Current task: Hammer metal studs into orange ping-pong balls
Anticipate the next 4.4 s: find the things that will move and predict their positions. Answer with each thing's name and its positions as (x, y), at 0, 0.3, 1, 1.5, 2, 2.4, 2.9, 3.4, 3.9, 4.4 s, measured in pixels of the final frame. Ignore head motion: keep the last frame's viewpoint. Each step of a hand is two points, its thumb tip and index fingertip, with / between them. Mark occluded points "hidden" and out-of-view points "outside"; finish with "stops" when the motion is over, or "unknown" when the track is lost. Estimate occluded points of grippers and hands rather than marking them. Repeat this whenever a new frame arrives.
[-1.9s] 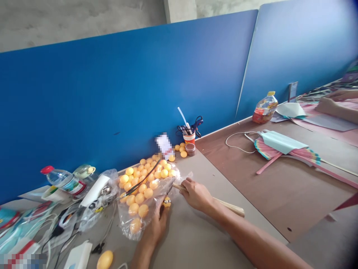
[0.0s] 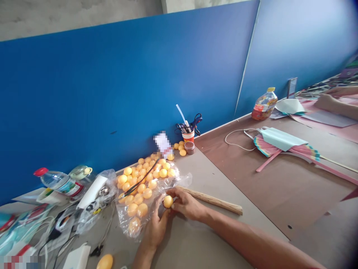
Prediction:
orange ping-pong ball: (168, 201) (168, 201) (168, 201) (169, 201) (173, 194) (179, 193) (177, 194) (170, 202) (173, 197) (171, 200)
left hand: (166, 207)/(163, 195) (168, 207)/(162, 195) (165, 207)/(163, 193) (167, 207)/(160, 192) (167, 208)/(160, 192) (165, 206)/(161, 193) (170, 211)/(167, 197) (163, 206)/(161, 195) (169, 206)/(171, 199) (148, 191)/(150, 188)
right hand: (170, 208)/(166, 197) (174, 207)/(168, 199) (171, 204)/(168, 201) (169, 208)/(168, 199) (175, 190)/(168, 195) (177, 185)/(176, 195) (176, 186)/(174, 198) (171, 202)/(171, 198) (176, 203)/(170, 199) (175, 204)/(166, 200)

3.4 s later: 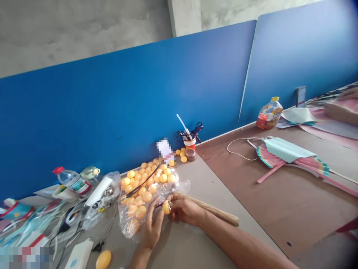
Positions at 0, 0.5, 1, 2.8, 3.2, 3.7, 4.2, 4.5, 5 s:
orange ping-pong ball: (167, 207) (171, 202) (169, 205) (169, 203) (167, 198) (168, 197) (164, 200) hidden hidden
shiny studded metal ball: hidden hidden hidden (161, 203) (161, 207) (163, 209) (165, 211) (163, 209) (162, 212)
left hand: (160, 210)/(160, 199) (165, 210)/(168, 203) (146, 194)/(149, 192) (161, 208)/(159, 199) (161, 213)/(158, 201) (161, 215)/(159, 206) (162, 216)/(162, 207) stops
right hand: (168, 206)/(168, 202) (173, 208)/(168, 203) (173, 210)/(164, 205) (173, 206)/(165, 201) (171, 204)/(164, 191) (173, 204)/(167, 192) (173, 207)/(166, 199) (171, 213)/(164, 207) (170, 216)/(163, 211)

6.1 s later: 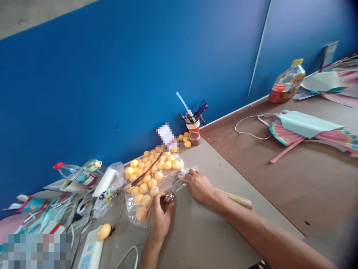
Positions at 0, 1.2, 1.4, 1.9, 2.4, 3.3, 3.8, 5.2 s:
wooden-handled hammer: (213, 190) (194, 189) (194, 193) (194, 189) (194, 190) (193, 194) (195, 197) (194, 191)
left hand: (171, 200)/(166, 194) (167, 202)/(164, 193) (167, 202)/(164, 192) (167, 201)/(165, 193) (169, 202)/(165, 190) (169, 203)/(161, 192) (168, 202)/(159, 191) unknown
right hand: (189, 182)/(187, 183) (185, 182)/(183, 190) (184, 185)/(185, 192) (185, 182)/(184, 190) (185, 184)/(184, 191) (183, 188)/(183, 195) (182, 191)/(183, 197) (183, 187)/(183, 194)

